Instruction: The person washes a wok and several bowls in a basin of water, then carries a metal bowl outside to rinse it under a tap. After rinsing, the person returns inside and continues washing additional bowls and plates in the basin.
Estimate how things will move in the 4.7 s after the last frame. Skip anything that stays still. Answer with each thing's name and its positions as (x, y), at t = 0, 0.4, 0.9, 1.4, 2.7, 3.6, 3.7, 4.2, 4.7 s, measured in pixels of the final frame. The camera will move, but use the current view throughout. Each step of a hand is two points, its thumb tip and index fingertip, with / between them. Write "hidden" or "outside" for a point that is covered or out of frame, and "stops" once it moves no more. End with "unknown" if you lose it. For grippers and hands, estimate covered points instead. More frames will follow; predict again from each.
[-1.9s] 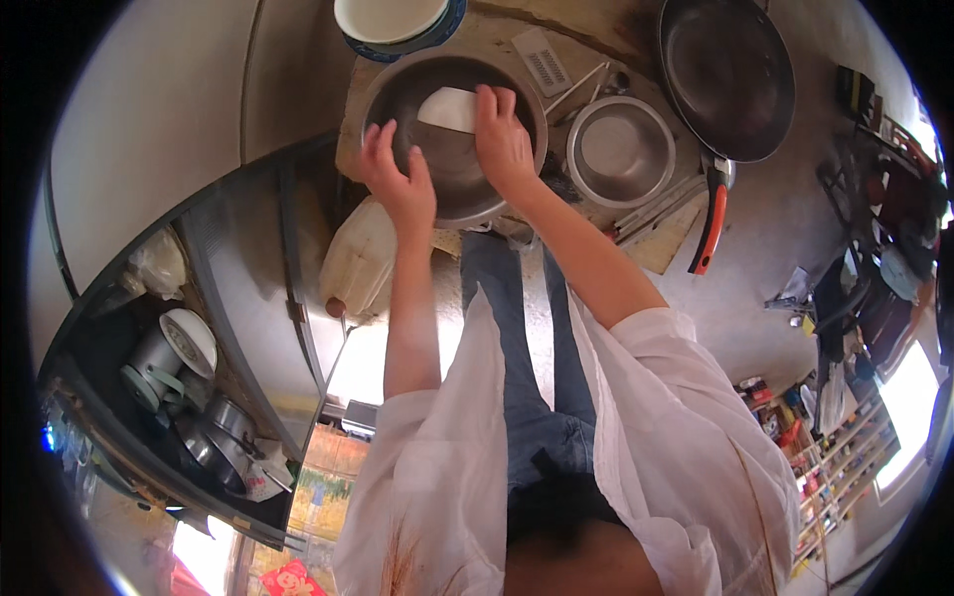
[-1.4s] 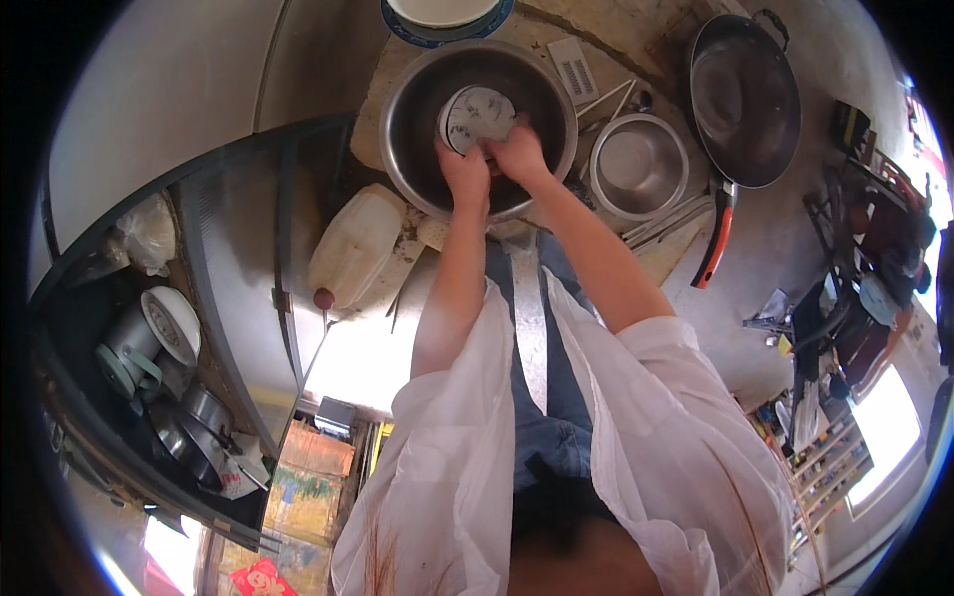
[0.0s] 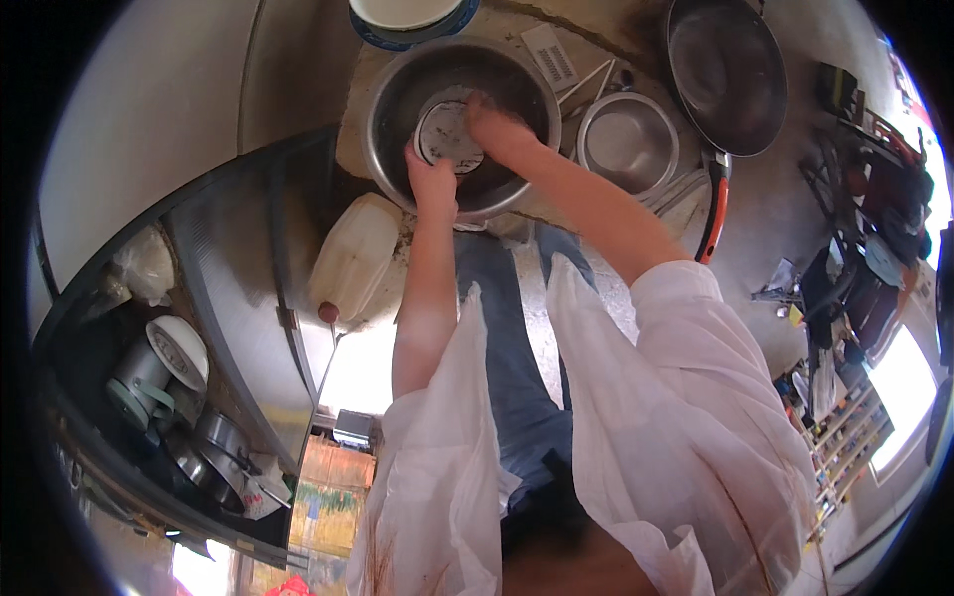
small white patterned ceramic bowl: (452, 133) (441, 133) (448, 134) (459, 126) (461, 157) (448, 132) (453, 137) stops
left hand: (445, 158)/(422, 135) (442, 161)/(409, 136) (453, 160)/(427, 139) (483, 175)/(477, 144) (463, 150)/(460, 139) (461, 154)/(454, 137) (443, 152)/(439, 138) (437, 141)/(434, 130) (429, 155)/(434, 143)
right hand: (463, 150)/(478, 112) (459, 141)/(470, 119) (470, 130)/(483, 116) (494, 120)/(498, 107) (452, 103)/(437, 115) (497, 120)/(477, 121) (492, 110)/(475, 114) (467, 107)/(452, 121) (493, 98)/(480, 104)

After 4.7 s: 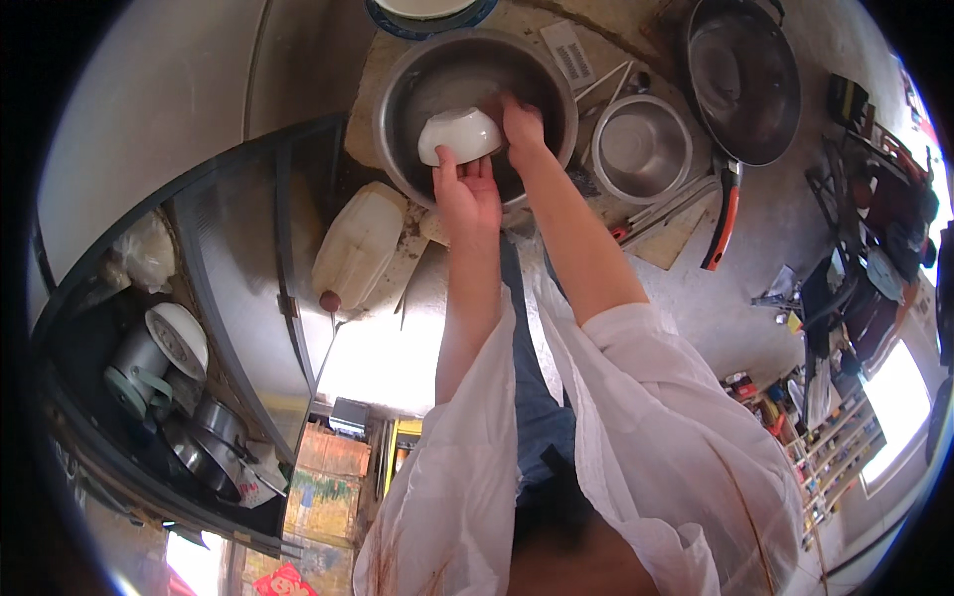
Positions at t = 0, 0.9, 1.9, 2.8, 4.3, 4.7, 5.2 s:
small white patterned ceramic bowl: (461, 137) (485, 137) (492, 135) outside (422, 4) stops
small stainless steel bowl: (642, 149) (642, 149) (637, 145) (798, 244) (464, 108) (451, 118) (457, 120)
left hand: (439, 148)/(444, 136) (496, 174)/(488, 146) (461, 170)/(473, 131) (428, 8)/outside (455, 155)/(419, 144) (453, 169)/(399, 150) (462, 171)/(399, 153)
right hand: (504, 92)/(490, 98) (496, 116)/(499, 105) (624, 181)/(618, 189) (766, 218)/(769, 213) (463, 145)/(499, 124) (472, 155)/(502, 123) (472, 157)/(505, 125)

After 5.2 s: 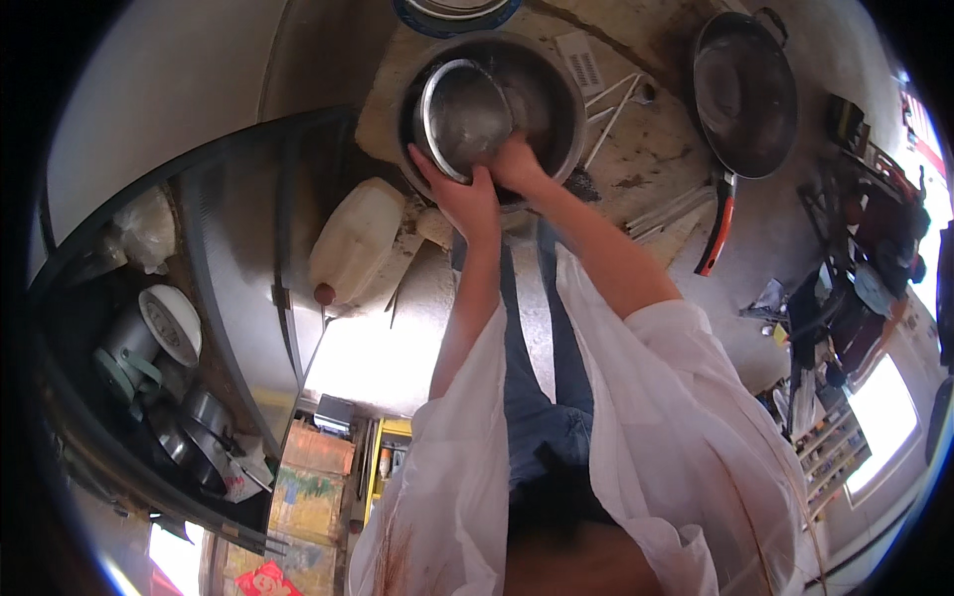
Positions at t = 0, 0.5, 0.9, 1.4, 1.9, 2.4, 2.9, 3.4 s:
small stainless steel bowl: (467, 119) (473, 132) (499, 121) (497, 105) (504, 106) (507, 116) (491, 113) (483, 147)
left hand: (470, 169)/(410, 148) (448, 164)/(418, 138) (512, 173)/(496, 158) (531, 161)/(529, 142) (554, 132)/(545, 103) (464, 118)/(487, 94) (533, 166)/(523, 143) (474, 141)/(470, 127)
right hand: (478, 156)/(511, 128) (527, 112)/(537, 105) (546, 112)/(561, 108) (534, 83)/(548, 78) (545, 87)/(558, 83) (543, 91)/(557, 88) (534, 83)/(543, 91) (510, 83)/(490, 87)

